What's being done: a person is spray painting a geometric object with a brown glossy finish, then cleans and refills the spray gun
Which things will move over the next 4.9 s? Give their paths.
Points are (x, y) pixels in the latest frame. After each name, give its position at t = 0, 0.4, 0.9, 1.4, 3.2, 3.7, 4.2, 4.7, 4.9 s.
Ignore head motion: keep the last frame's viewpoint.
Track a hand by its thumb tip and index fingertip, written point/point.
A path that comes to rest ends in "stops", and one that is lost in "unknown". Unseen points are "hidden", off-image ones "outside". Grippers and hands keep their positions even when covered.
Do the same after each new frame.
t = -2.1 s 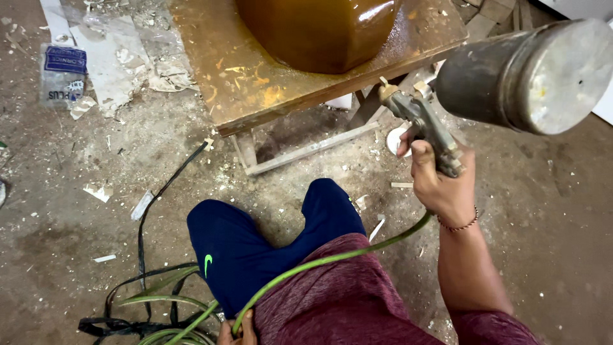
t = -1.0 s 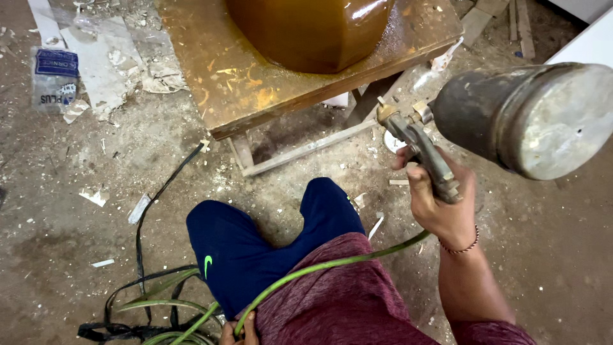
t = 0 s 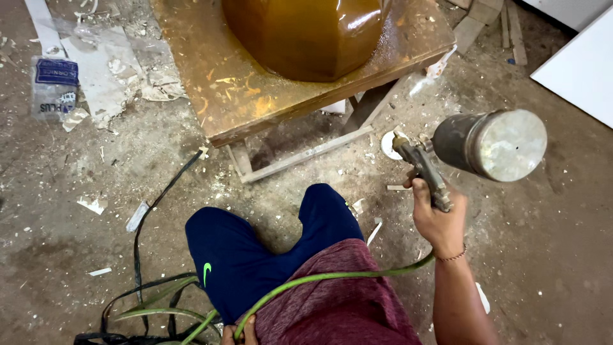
metal spray gun with paint cup: (454, 146) (455, 147) (494, 122) (465, 50) (486, 45) (484, 48) (474, 142) (465, 108) (471, 83)
green air hose: (311, 278) (311, 278) (311, 274) (305, 262) (306, 260) (305, 262) (317, 279) (313, 268) (311, 264)
right hand: (416, 181)/(406, 184) (414, 181)/(409, 178) (440, 155)/(421, 162) (415, 97)/(397, 110) (424, 95)/(414, 112) (422, 96)/(412, 110) (431, 177)/(424, 180) (407, 160)/(406, 155) (413, 138)/(412, 145)

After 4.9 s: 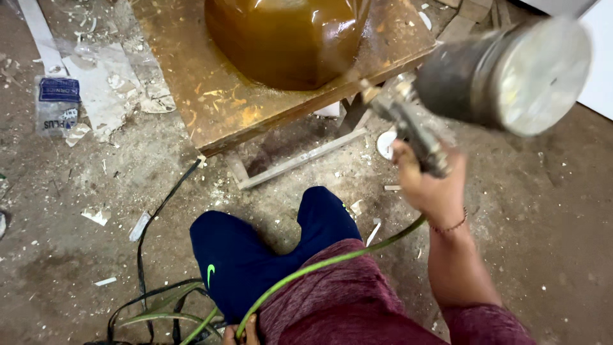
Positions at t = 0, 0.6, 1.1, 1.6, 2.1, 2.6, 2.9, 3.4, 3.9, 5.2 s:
metal spray gun with paint cup: (448, 86) (472, 62) (449, 123) (441, 132) (440, 138) (429, 149) (455, 130) (478, 121) (491, 113) (419, 150)
green air hose: (308, 268) (310, 265) (313, 279) (312, 275) (312, 273) (308, 276) (313, 275) (314, 272) (315, 269) (285, 276)
left hand: (253, 316)/(246, 334) (252, 314)/(245, 334) (259, 315)/(249, 335) (256, 317)/(248, 337) (254, 318)/(247, 340) (257, 319)/(248, 337) (257, 318)/(248, 338) (258, 315)/(248, 335) (258, 313)/(248, 331) (224, 313)/(218, 328)
right hand: (397, 141)/(397, 148) (408, 124)/(410, 99) (405, 166)/(401, 168) (394, 177)/(395, 173) (391, 179)/(396, 184) (380, 194)/(387, 194) (402, 171)/(406, 174) (417, 169)/(418, 164) (421, 166)/(424, 143) (363, 188)/(366, 182)

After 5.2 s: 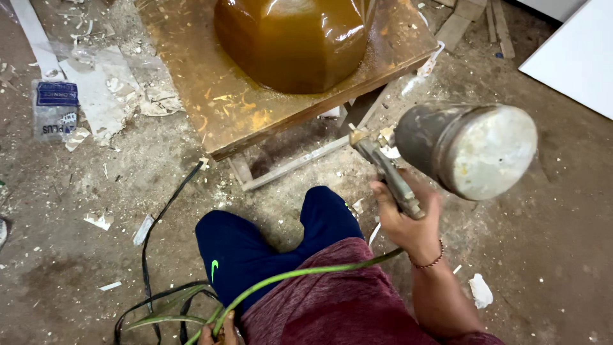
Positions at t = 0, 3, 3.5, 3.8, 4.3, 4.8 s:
metal spray gun with paint cup: (426, 149) (487, 124) (495, 146) (489, 176) (485, 184) (460, 194)
green air hose: (292, 274) (262, 249) (300, 272) (314, 286) (324, 295) (316, 296)
right hand: (372, 187)/(374, 181) (408, 169)/(408, 179) (428, 186)/(425, 190) (420, 215)/(420, 214) (423, 218)/(423, 205) (401, 228)/(402, 225)

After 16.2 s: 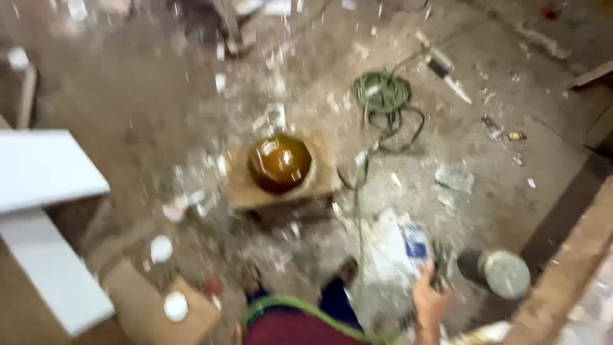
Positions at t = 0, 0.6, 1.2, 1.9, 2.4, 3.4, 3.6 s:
metal spray gun with paint cup: (474, 266) (566, 174) (609, 44) outside outside outside outside
green air hose: (306, 307) (391, 264) (447, 159) (493, 72) (483, 36) (384, 10) outside
right hand: (431, 261)/(429, 265) (514, 184)/(514, 196) (575, 56)/(583, 66) outside outside outside outside

